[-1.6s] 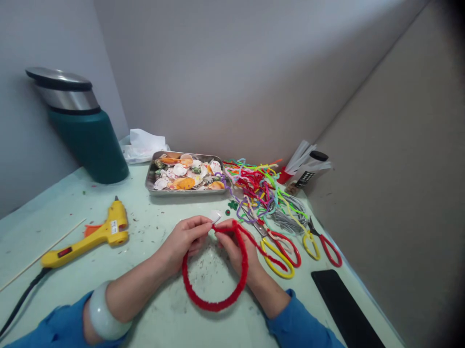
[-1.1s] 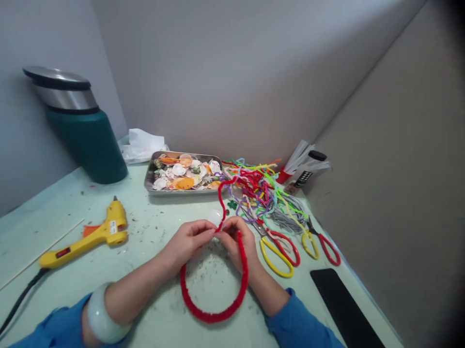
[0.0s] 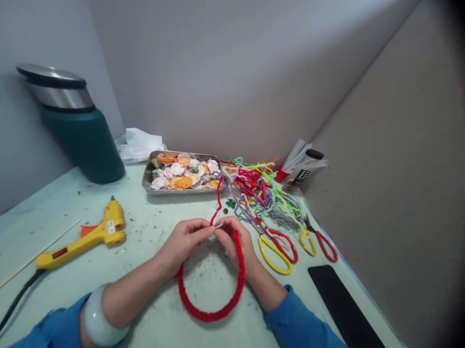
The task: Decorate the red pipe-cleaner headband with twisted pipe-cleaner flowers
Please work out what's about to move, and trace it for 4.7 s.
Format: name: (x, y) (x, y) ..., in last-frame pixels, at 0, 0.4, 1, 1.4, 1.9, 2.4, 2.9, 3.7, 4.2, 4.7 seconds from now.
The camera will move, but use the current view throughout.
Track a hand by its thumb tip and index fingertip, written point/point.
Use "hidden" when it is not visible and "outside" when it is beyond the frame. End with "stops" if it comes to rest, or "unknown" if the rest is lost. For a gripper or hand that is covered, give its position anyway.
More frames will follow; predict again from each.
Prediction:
red pipe-cleaner headband: (210, 317) (210, 314) (211, 330) (212, 333) (217, 316) (214, 302) (216, 300) (224, 299) (222, 297) (218, 303)
left hand: (217, 227)/(214, 236) (213, 225)/(210, 233) (221, 231)/(216, 244) (220, 231)/(216, 245) (222, 237)/(215, 241) (216, 230)/(211, 235) (213, 229)/(216, 224) (219, 228)/(213, 238) stops
right hand: (217, 231)/(217, 228) (221, 229)/(212, 230) (223, 227)/(215, 223) (225, 223)/(222, 225) (224, 224)/(223, 227) (218, 229)/(220, 232) (217, 227)/(217, 234) (224, 223)/(223, 233) (218, 228)/(216, 231) (217, 227)/(216, 235)

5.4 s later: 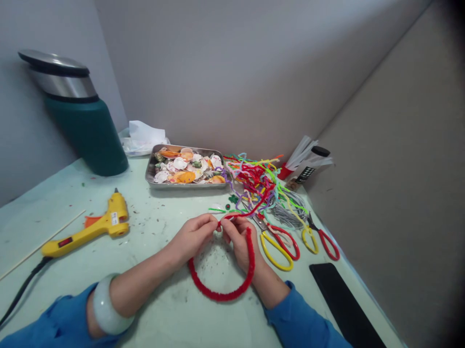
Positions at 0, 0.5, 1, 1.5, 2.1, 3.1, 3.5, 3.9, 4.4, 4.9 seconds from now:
red pipe-cleaner headband: (222, 297) (224, 295) (224, 296) (221, 300) (217, 302) (218, 295) (217, 292) (215, 298) (214, 303) (214, 308)
left hand: (222, 220)/(217, 231) (217, 217)/(216, 228) (219, 223)/(220, 226) (219, 223)/(217, 228) (221, 221)/(214, 230) (220, 219)/(217, 220) (215, 218)/(213, 222) (221, 219)/(217, 224) (220, 220)/(216, 226) (222, 225)/(219, 233)
right hand: (222, 219)/(221, 229) (224, 219)/(223, 229) (227, 218)/(221, 222) (227, 221)/(225, 212) (222, 223)/(222, 223) (220, 223)/(222, 228) (220, 224)/(219, 224) (222, 223)/(220, 225) (222, 224)/(219, 222) (220, 223)/(223, 223)

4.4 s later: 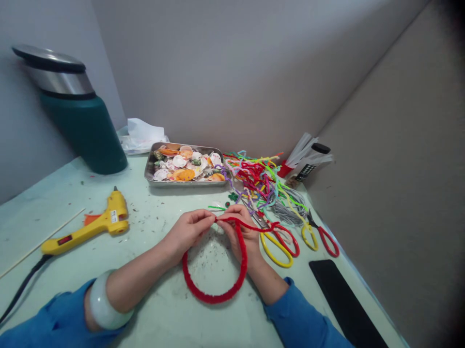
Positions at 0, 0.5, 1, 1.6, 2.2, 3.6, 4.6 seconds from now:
red pipe-cleaner headband: (214, 299) (214, 304) (214, 303) (212, 303) (211, 305) (214, 278) (212, 297)
left hand: (220, 216)/(215, 223) (222, 222)/(218, 230) (222, 227)/(220, 230) (220, 221)/(218, 228) (218, 219)/(215, 229) (213, 209)/(212, 211) (221, 220)/(222, 225)
right hand: (222, 221)/(219, 219) (220, 220)/(223, 220) (220, 220)/(224, 224) (222, 220)/(220, 221) (221, 223)/(217, 214) (213, 225)/(207, 220) (222, 221)/(217, 221)

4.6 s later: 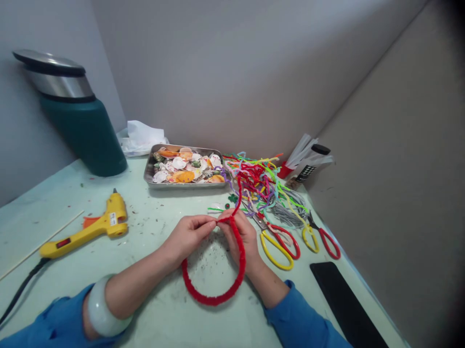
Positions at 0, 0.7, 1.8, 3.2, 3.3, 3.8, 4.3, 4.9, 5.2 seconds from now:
red pipe-cleaner headband: (212, 301) (214, 306) (212, 315) (233, 301) (234, 302) (228, 301) (226, 300) (224, 304) (223, 307)
left hand: (221, 222)/(222, 227) (221, 227)/(224, 228) (221, 220)/(211, 236) (220, 224)/(222, 239) (219, 225)/(223, 238) (219, 225)/(218, 235) (221, 222)/(218, 234) (222, 221)/(219, 230) (222, 222)/(216, 232)
right hand: (222, 223)/(217, 223) (223, 221)/(220, 222) (222, 226)/(221, 227) (232, 216)/(230, 220) (232, 215)/(230, 220) (229, 217)/(227, 223) (227, 218)/(225, 223) (224, 219)/(224, 225) (223, 220)/(223, 225)

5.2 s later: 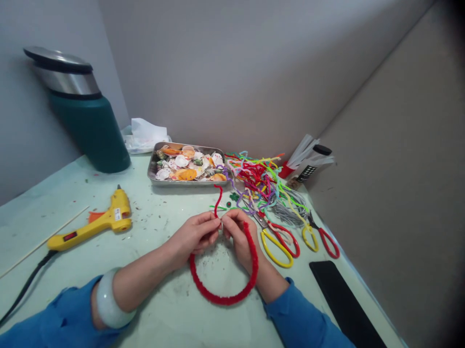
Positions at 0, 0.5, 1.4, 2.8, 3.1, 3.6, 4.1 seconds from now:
red pipe-cleaner headband: (224, 301) (220, 314) (223, 290) (220, 295) (220, 298) (219, 302) (219, 303)
left hand: (224, 219)/(217, 229) (224, 222)/(220, 235) (220, 217)/(217, 220) (219, 216)/(216, 219) (220, 220)/(217, 224) (224, 223)/(219, 227) (223, 219)/(216, 228)

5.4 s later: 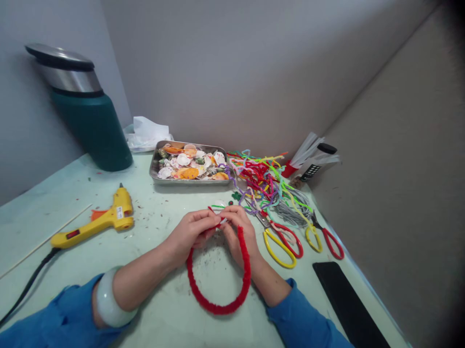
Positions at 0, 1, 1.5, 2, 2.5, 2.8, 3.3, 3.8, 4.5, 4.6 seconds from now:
red pipe-cleaner headband: (219, 309) (219, 287) (218, 299) (218, 304) (221, 305) (223, 301) (219, 304) (220, 306) (222, 291) (222, 288)
left hand: (222, 218)/(215, 229) (218, 214)/(217, 217) (219, 217)/(219, 220) (219, 219)/(220, 222) (224, 225)/(225, 224) (224, 222)/(227, 228) (222, 213)/(210, 230) (223, 215)/(213, 229) (220, 216)/(220, 217) (220, 216)/(220, 216)
right hand: (222, 222)/(216, 217) (224, 225)/(214, 227) (221, 224)/(223, 220) (224, 225)/(221, 218) (225, 223)/(223, 217) (226, 223)/(223, 218) (226, 225)/(224, 220) (223, 224)/(218, 220) (226, 223)/(222, 224) (227, 224)/(222, 224)

